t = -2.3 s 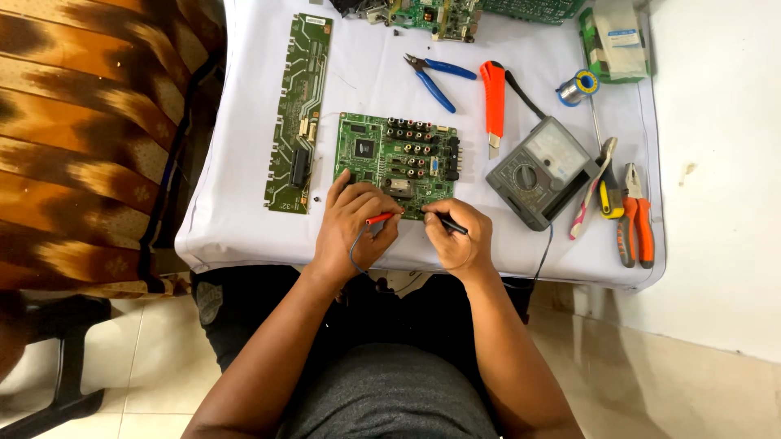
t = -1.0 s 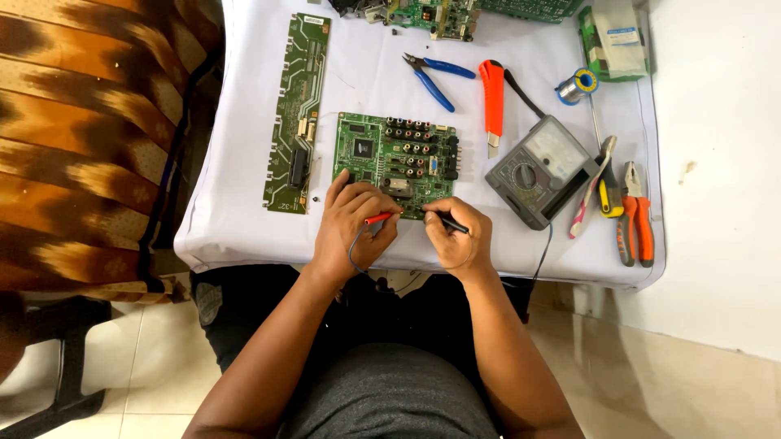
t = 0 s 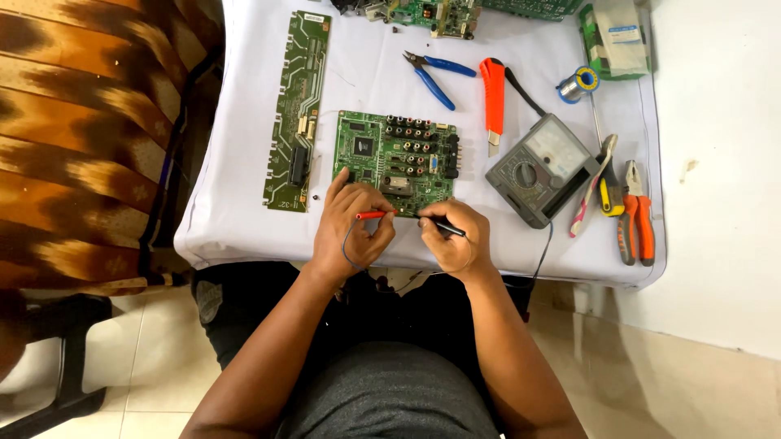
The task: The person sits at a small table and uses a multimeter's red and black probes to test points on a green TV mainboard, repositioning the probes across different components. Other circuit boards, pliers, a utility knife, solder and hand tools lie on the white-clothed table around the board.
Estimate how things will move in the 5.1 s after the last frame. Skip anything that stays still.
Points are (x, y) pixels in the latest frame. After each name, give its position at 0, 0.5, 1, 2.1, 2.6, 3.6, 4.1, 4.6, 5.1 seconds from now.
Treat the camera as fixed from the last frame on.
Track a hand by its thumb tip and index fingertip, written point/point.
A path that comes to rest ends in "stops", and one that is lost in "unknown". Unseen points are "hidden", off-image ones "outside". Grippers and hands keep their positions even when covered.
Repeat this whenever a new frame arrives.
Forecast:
red multimeter probe: (373, 215) (376, 216) (376, 217) (376, 218) (363, 203) (361, 211) (371, 214) stops
black multimeter probe: (447, 227) (442, 225) (442, 224) (441, 224) (471, 213) (436, 220) stops
left hand: (389, 212)/(387, 211) (391, 213)/(389, 213) (392, 215)/(391, 214) (390, 213)/(390, 213) (376, 195)/(376, 195) (378, 206)/(375, 205) (386, 208)/(384, 208) stops
right hand: (421, 217)/(421, 213) (416, 217)/(419, 213) (415, 215)/(418, 211) (416, 216)/(419, 212) (457, 199)/(457, 195) (419, 217)/(419, 209) stops

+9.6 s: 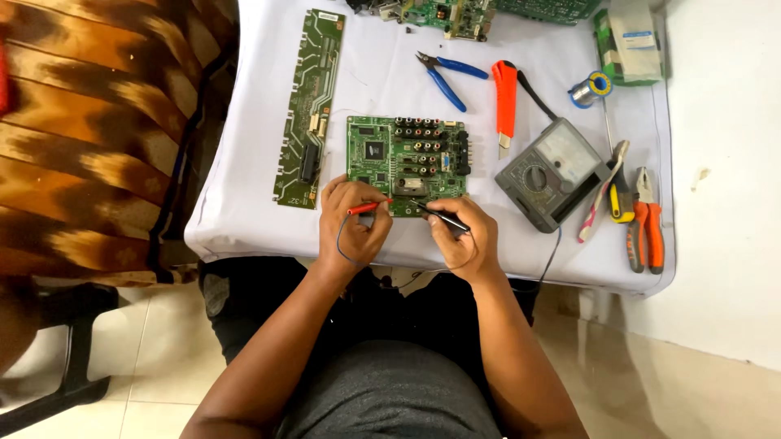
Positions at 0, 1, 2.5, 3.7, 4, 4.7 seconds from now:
green TV mainboard: (406, 167) (406, 167) (393, 162) (390, 156) (393, 161) (391, 172)
red multimeter probe: (367, 207) (359, 203) (360, 201) (362, 201) (362, 201) (382, 213)
black multimeter probe: (449, 221) (486, 203) (486, 194) (451, 208) (438, 210) (463, 201)
left hand: (383, 203)/(383, 202) (376, 193)/(374, 192) (374, 191)/(373, 190) (376, 194)/(375, 192) (377, 193)/(375, 190) (401, 205)/(397, 203)
right hand: (431, 217)/(431, 209) (475, 196)/(478, 187) (480, 191)/(484, 177) (440, 209)/(433, 194) (400, 228)/(419, 201) (434, 203)/(445, 184)

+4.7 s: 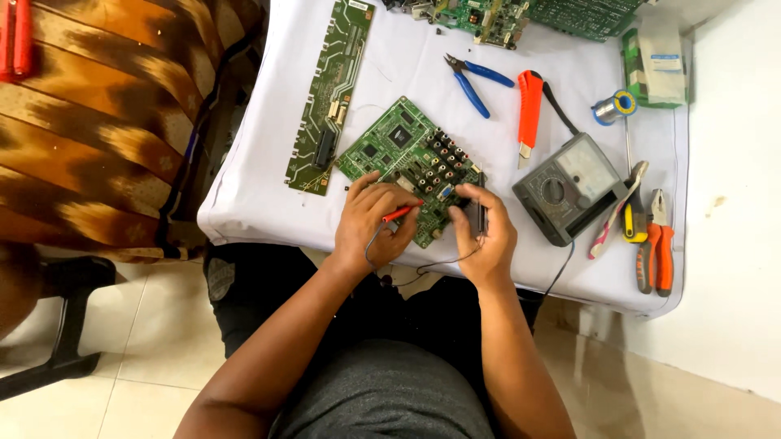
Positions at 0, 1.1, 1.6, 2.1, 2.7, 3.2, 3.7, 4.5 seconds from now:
black multimeter probe: (482, 207) (463, 231) (465, 229) (465, 227) stops
right hand: (452, 207)/(465, 189) (444, 219)/(445, 217) stops

